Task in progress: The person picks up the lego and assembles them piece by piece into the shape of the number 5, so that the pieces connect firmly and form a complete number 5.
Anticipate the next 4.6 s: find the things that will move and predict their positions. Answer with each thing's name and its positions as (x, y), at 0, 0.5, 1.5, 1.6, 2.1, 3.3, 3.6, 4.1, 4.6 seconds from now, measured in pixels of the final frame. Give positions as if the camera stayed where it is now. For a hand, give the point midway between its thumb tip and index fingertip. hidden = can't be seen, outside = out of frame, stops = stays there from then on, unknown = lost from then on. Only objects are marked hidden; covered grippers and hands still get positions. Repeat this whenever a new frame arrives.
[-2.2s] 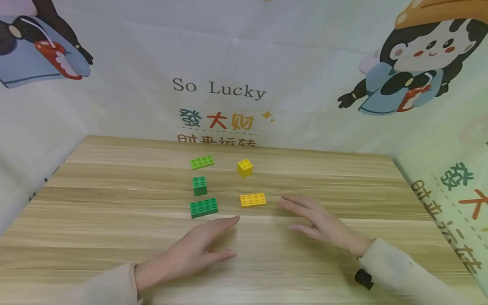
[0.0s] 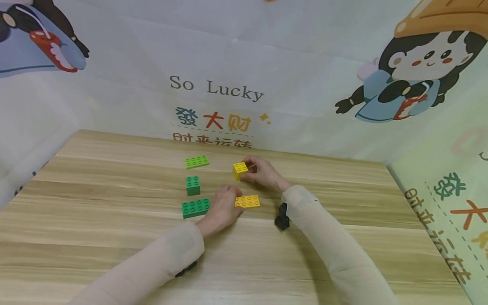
yellow square brick: (240, 170) (255, 180) (257, 191) (256, 192) stops
right hand: (236, 169) (249, 177) (252, 190) (252, 191) (252, 192) (249, 194) stops

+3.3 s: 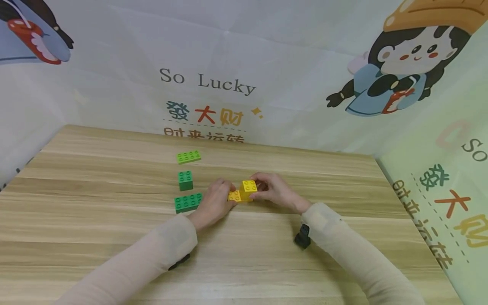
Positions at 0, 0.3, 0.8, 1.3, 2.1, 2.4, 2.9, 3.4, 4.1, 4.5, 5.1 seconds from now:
left hand: (231, 194) (231, 193) (231, 193) (231, 194) (231, 194) (231, 193) (231, 194) (231, 194) (231, 194) (229, 191) (195, 191)

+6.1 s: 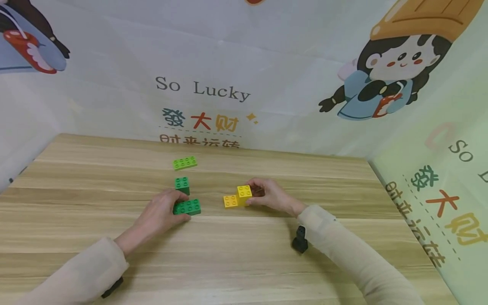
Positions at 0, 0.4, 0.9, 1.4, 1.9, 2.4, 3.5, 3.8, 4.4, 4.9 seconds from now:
long dark green brick: (188, 208) (189, 207) (202, 199) (223, 190) (233, 187) (237, 186) (241, 187) (241, 187) (244, 188) (240, 187)
left hand: (187, 204) (189, 203) (202, 195) (223, 188) (233, 183) (236, 183) stops

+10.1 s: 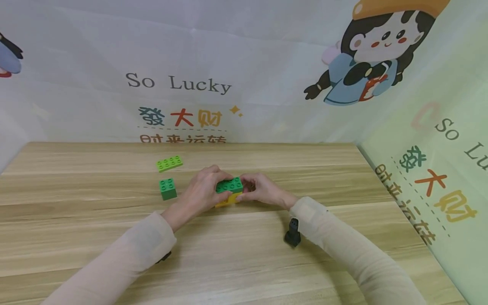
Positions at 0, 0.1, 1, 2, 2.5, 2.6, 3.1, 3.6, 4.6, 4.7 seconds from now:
dark green square brick: (168, 189) (168, 189) (168, 189) (168, 189) (168, 189) (168, 189) (168, 189) (168, 188) (194, 175) (198, 174)
left hand: (228, 184) (227, 184) (228, 183) (226, 180) (200, 178) (190, 177) (163, 183) (166, 185) (192, 173) (196, 173)
right hand: (231, 191) (231, 191) (231, 191) (232, 180) stops

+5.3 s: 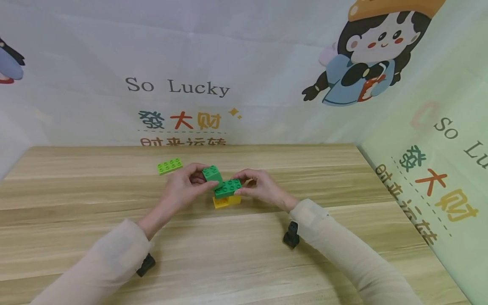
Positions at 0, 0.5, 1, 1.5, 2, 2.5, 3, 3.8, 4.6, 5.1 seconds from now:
dark green square brick: (213, 176) (219, 178) stops
left hand: (210, 175) (217, 177) (219, 177) stops

